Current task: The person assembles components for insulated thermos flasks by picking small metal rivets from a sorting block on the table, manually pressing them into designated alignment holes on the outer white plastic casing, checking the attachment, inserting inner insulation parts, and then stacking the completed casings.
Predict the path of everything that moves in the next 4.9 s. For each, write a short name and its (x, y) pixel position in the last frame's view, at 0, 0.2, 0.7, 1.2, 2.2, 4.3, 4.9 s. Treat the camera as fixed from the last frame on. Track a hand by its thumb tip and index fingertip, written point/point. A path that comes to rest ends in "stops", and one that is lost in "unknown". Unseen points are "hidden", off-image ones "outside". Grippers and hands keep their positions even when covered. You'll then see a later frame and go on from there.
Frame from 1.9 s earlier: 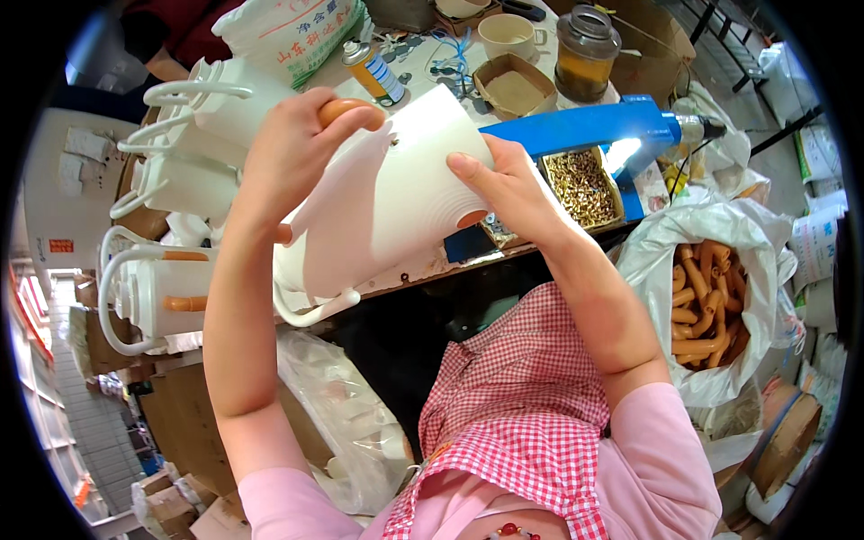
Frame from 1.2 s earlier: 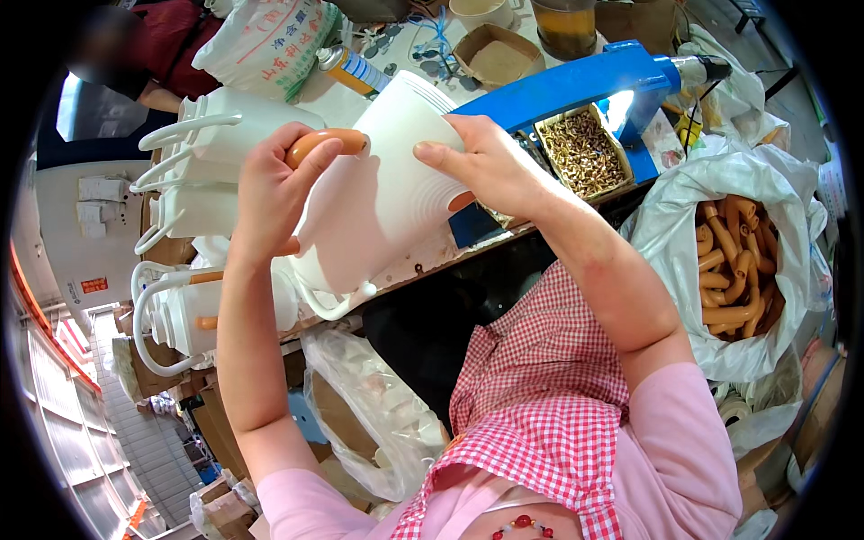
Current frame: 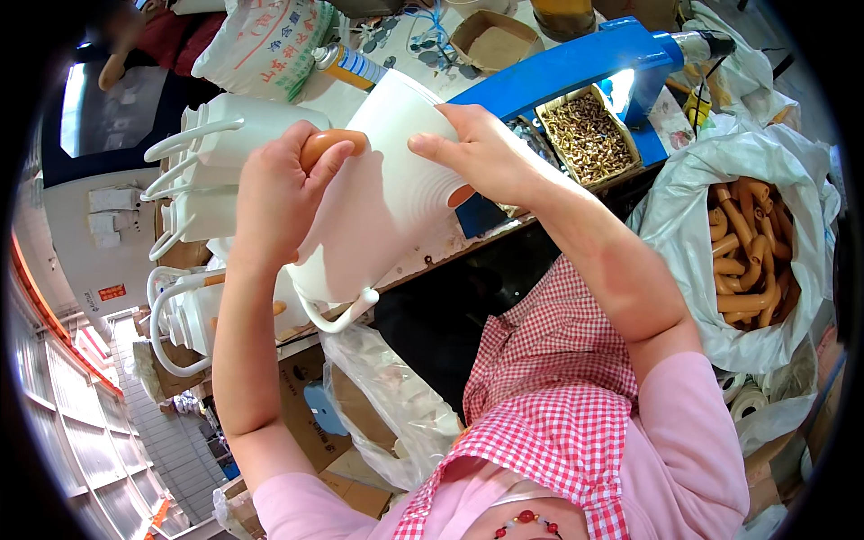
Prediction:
white flask casing: (371, 192) (372, 187) (393, 183) (357, 181) (546, 294) (480, 400) (239, 347)
orange curved handle: (308, 151) (308, 152) (321, 139) (260, 200) (472, 337) (417, 457) (261, 324)
white round flask base: hidden hidden hidden hidden (661, 409) (668, 225) (332, 326)
left hand: (348, 144)/(322, 153) (348, 146)/(320, 155) (350, 137)/(328, 148) (282, 174)/(278, 161) (478, 322)/(472, 297) (478, 419)/(457, 394) (295, 305)/(292, 302)
right hand: (411, 133)/(407, 137) (410, 136)/(409, 140) (423, 139)/(424, 134) (566, 204)/(587, 179) (653, 423)/(660, 417) (688, 199)/(628, 163) (471, 305)/(466, 302)

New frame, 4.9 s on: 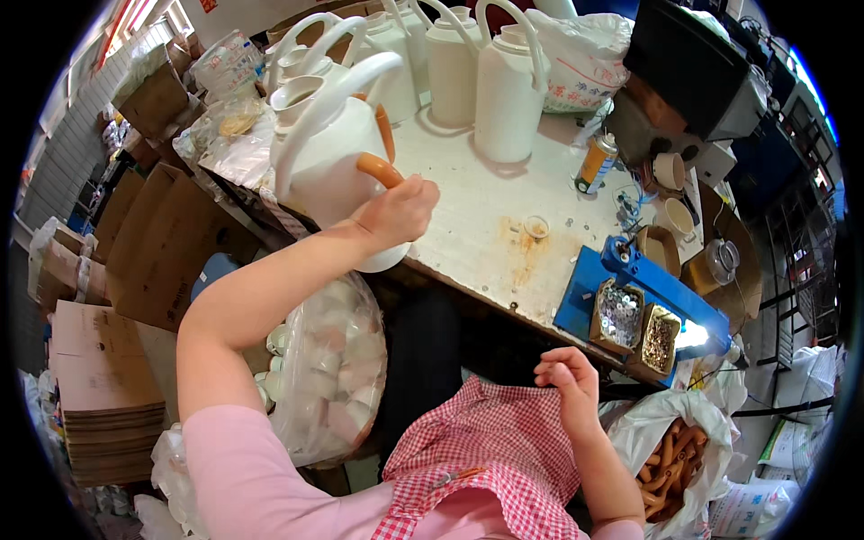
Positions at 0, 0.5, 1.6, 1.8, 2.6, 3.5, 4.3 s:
white flask casing: (337, 165) (341, 161) (339, 147) stops
orange curved handle: (398, 186) (414, 204) (346, 165) stops
white round flask base: (381, 254) (363, 242) (369, 202) stops
white flask casing: (509, 97) (509, 97) (540, 215) (519, 381) (470, 410) (488, 394) (494, 395)
small brass rivet: hidden hidden hidden hidden hidden (652, 334) (638, 240)
left hand: (410, 210)/(411, 205) (399, 245)/(330, 229) (394, 248)/(336, 213) (459, 348)/(443, 300) (408, 403)/(398, 368) (432, 337)/(436, 317) (437, 346)/(440, 317)
right hand: (557, 362)/(547, 357) (496, 166)/(526, 148) (583, 108)/(574, 111) (499, 305)/(492, 293) (503, 361)/(503, 372) (654, 338)/(655, 337) (646, 249)/(645, 243)

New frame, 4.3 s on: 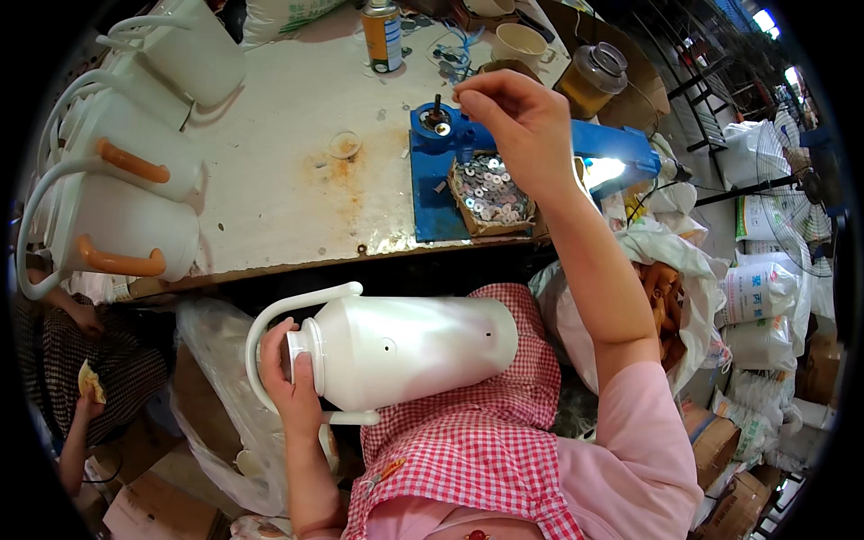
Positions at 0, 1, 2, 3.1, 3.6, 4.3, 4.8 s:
white flask casing: (405, 351) (406, 351) (407, 346) (300, 291) (448, 121) (494, 125) (542, 136)
left hand: (305, 357)/(289, 324) (303, 357)/(289, 323) (307, 353)/(292, 320) (178, 374)/(177, 353) (253, 145)/(266, 128) (332, 131)/(344, 116) (439, 95)/(419, 59)
right hand: (474, 100)/(469, 93) (443, 89)/(444, 86) (493, 182)/(495, 175) (429, 253)/(418, 231) (573, 148)/(579, 133) (613, 170)/(618, 154) (622, 175)/(620, 168)

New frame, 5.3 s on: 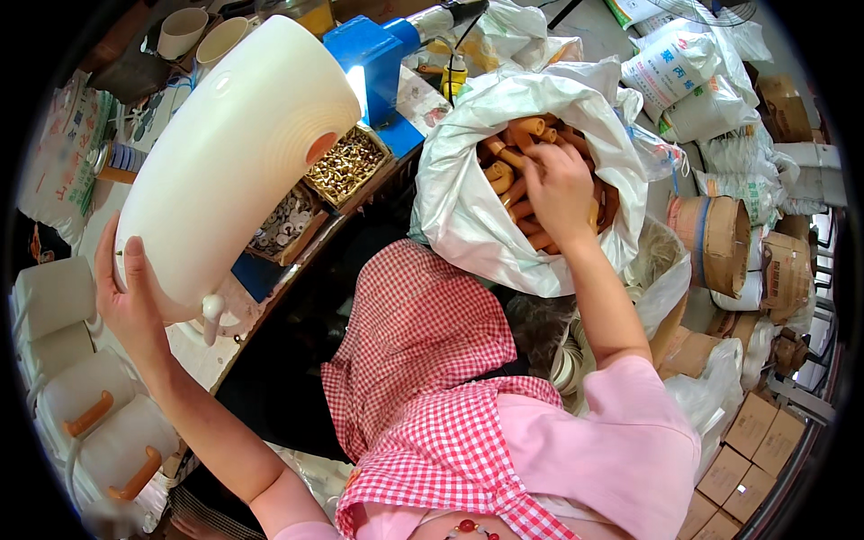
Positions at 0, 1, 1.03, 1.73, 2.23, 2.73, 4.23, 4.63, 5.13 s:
white flask casing: (236, 169) (231, 159) (240, 157) (192, 223) (197, 215) (173, 221) (223, 174) (175, 339) (220, 387)
orange curved handle: hidden (501, 167) (497, 177) (169, 173) (145, 183) (124, 186) (125, 114) (79, 359) (153, 410)
left hand: (129, 235)/(117, 216) (147, 229)/(123, 209) (155, 224)/(129, 201) (160, 208)/(130, 205) (166, 202)/(132, 197) (164, 209)/(128, 208) (120, 159)/(107, 164) (96, 406)/(94, 403) (170, 449)/(160, 448)
right hand: (532, 161)/(534, 156) (495, 164)/(498, 156) (492, 149)/(489, 145) (114, 180)/(135, 166) (116, 204)/(131, 170) (140, 218)/(128, 181) (326, 32)/(345, 7) (338, 144)/(340, 144) (320, 168)/(324, 156)

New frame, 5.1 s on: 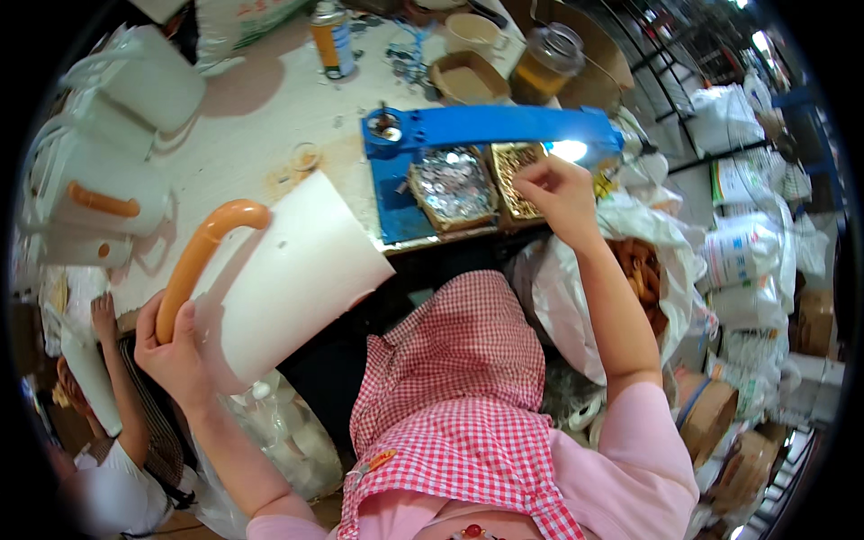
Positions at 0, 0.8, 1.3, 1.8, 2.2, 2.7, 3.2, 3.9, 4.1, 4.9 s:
white flask casing: (286, 286) (294, 287) (300, 288) (298, 282) (302, 279) (282, 276) (342, 138) (346, 153) (329, 158) (345, 160)
orange curved handle: (196, 254) (217, 266) (216, 266) (213, 262) (224, 263) (198, 261) (264, 70) (283, 71) (270, 64) (292, 67)
small brass rivet: (516, 182) (394, 104) (395, 98) (395, 98) hidden hidden hidden hidden hidden hidden
small silver washer: hidden hidden hidden (441, 198) (388, 95) hidden hidden hidden hidden hidden
left hand: (183, 302)/(169, 293) (205, 310)/(180, 300) (201, 310)/(177, 299) (197, 312)/(174, 301) (210, 307)/(184, 297) (183, 308)/(161, 299) (241, 109)/(208, 100) (310, 71)/(283, 64) (326, 59)/(305, 64) (341, 77)/(316, 82)
right hand: (518, 184)/(524, 179) (395, 102)/(395, 96) (438, 153)/(441, 145) (452, 200)/(447, 192) (405, 93)/(409, 93) (414, 159)/(421, 152) (440, 131)/(414, 115) (432, 112)/(406, 122) (416, 113)/(393, 115) (409, 108)/(389, 108)

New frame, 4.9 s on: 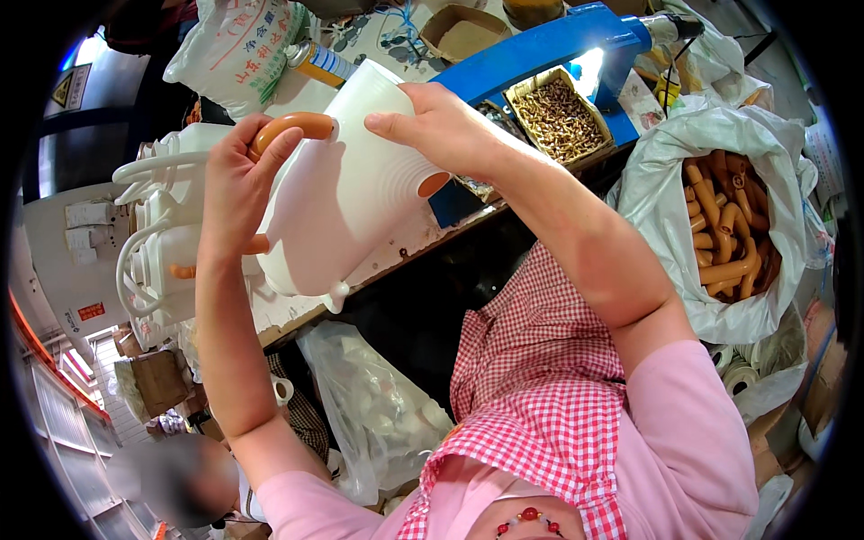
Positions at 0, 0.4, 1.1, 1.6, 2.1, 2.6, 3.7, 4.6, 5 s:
white flask casing: (344, 186) (346, 186) (345, 191) (345, 193) (357, 203) (500, 313) (542, 349) (525, 349) (207, 357)
orange curved handle: (259, 146) (261, 144) (279, 145) (280, 146) (251, 181) (423, 357) (483, 392) (495, 388) (221, 348)
white round flask base: hidden hidden hidden hidden hidden (673, 381) (623, 281) (634, 257) (285, 349)
left hand: (298, 130)/(290, 138) (296, 133)/(288, 139) (319, 131)/(291, 141) (321, 132)/(293, 142) (271, 164)/(271, 149) (434, 361)/(423, 342) (492, 404)/(483, 379) (489, 398)/(471, 380) (252, 346)/(251, 348)
right hand: (369, 119)/(371, 117) (371, 119)/(371, 116) (374, 122)/(379, 115) (374, 120)/(381, 111) (460, 163)/(486, 132) (683, 383)/(691, 388) (626, 356)/(643, 288) (642, 200)/(591, 152) (597, 239)/(577, 234)

